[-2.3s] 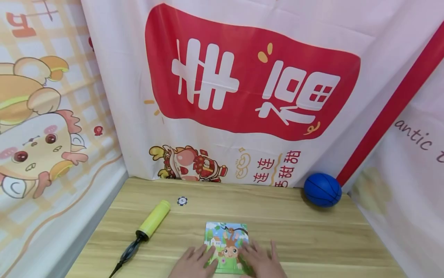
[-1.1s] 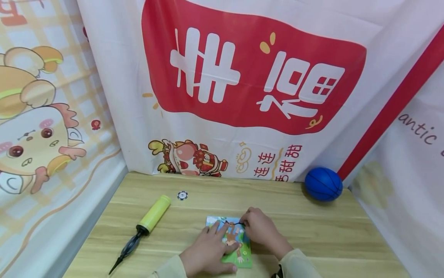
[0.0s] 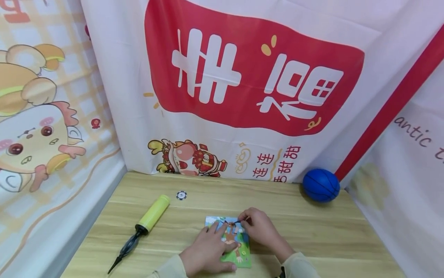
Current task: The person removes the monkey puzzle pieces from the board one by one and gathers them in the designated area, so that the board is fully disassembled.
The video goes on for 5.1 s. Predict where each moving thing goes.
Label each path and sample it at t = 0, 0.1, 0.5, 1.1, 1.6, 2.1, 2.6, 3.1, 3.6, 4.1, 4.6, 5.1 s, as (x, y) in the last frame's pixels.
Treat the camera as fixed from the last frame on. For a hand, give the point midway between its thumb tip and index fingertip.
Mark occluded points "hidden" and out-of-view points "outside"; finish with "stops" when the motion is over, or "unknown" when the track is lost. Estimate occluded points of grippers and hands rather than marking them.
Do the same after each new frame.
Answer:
puzzle piece with sky and branch end: (239, 225) (238, 225) (298, 222) (310, 229) stops
puzzle piece with branch and monkey tail: (228, 221) (228, 221) (228, 221) (228, 221) (228, 221) (227, 221) (226, 221) (227, 223) (226, 225) (270, 221) (280, 227) (280, 228)
right hand: (237, 220) (239, 219) (296, 216) (309, 222) (269, 218) (227, 221) (229, 221) (229, 218) (227, 218) (270, 217) (280, 221) (274, 215)

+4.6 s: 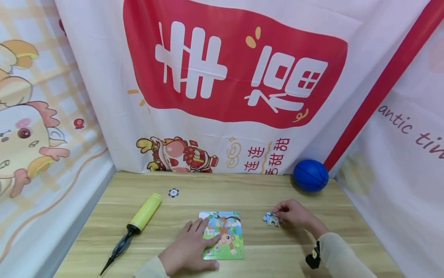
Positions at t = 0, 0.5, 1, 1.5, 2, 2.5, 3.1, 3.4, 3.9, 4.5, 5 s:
puzzle piece with cloud and leaves: (205, 216) (205, 216) (205, 216) (204, 219) (205, 220) (205, 220) (242, 220) (242, 221) hidden hidden hidden
puzzle piece with monkey ear and bush: (235, 231) (235, 231) (235, 231) (235, 231) (235, 231) (235, 231) (235, 231) (235, 231) (235, 231) (226, 235) (226, 234)
monkey picture puzzle board: (221, 236) (221, 236) (219, 236) (218, 236) (218, 236) (219, 237) (212, 237) stops
left hand: (219, 250) (218, 249) (210, 248) (206, 250) (206, 251) (206, 251) (199, 253) (198, 253) (208, 254) (217, 265) (218, 263)
right hand: (272, 214) (265, 207) (213, 214) (207, 217) (206, 212) (205, 214) (242, 212) (241, 215) (228, 222) (223, 232) (222, 233)

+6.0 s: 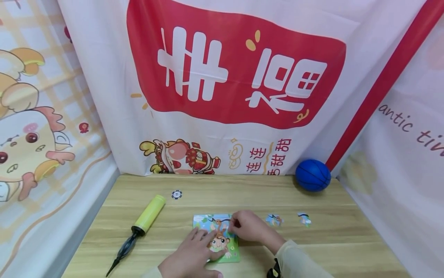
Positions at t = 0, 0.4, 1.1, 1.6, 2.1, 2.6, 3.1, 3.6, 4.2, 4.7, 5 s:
puzzle piece with monkey ear and bush: (229, 232) (244, 225) (309, 243) stops
puzzle piece with monkey face: (217, 239) (217, 239) (217, 239) (217, 239) (217, 239) (215, 235) (215, 236) (215, 235) (220, 233) (278, 243) (278, 243)
left hand: (222, 264) (223, 264) (223, 263) (223, 263) (211, 263) stops
right hand: (227, 229) (244, 221) (308, 237) (302, 228) (222, 226) (212, 226) (211, 228) (211, 225) (221, 219) (276, 232) (274, 232)

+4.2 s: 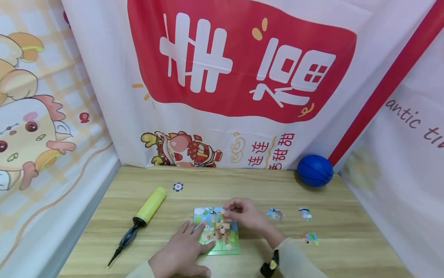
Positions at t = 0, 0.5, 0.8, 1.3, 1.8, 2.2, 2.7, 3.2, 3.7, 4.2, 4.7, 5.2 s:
puzzle piece with monkey face: (222, 227) (281, 238) (280, 238) (280, 234) stops
puzzle piece with little white house: (207, 229) (207, 229) (207, 229) (207, 229) (207, 229) (202, 228) (202, 227) (202, 228) (248, 237) (249, 239) hidden hidden
right hand: (222, 213) (277, 226) (275, 226) (268, 221) (213, 220) (203, 225) (203, 223) (204, 221) (248, 230) (249, 230) (226, 229) (223, 232)

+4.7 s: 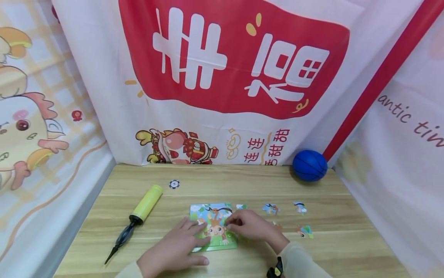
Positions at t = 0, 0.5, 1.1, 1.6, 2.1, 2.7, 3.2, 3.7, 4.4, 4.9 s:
green corner puzzle piece with monkey hand: (228, 240) (227, 240) (224, 239) (225, 237) (309, 255) (315, 255) stops
left hand: (207, 250) (212, 255) (212, 256) (212, 257) (213, 256) (214, 256) (213, 254) (198, 254) (196, 258) (196, 257)
right hand: (223, 225) (220, 229) (219, 229) (221, 226) (301, 241) (307, 243) (298, 235) (222, 229) (205, 235) (204, 234)

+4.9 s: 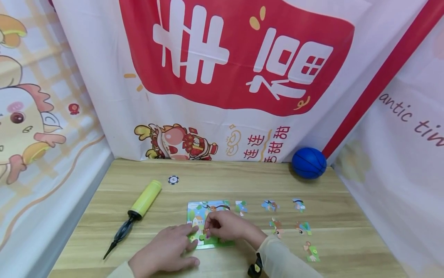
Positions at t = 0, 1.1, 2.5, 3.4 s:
green grass edge puzzle piece: (210, 238) (288, 255) stops
right hand: (204, 231) (280, 247) (196, 231) (195, 229)

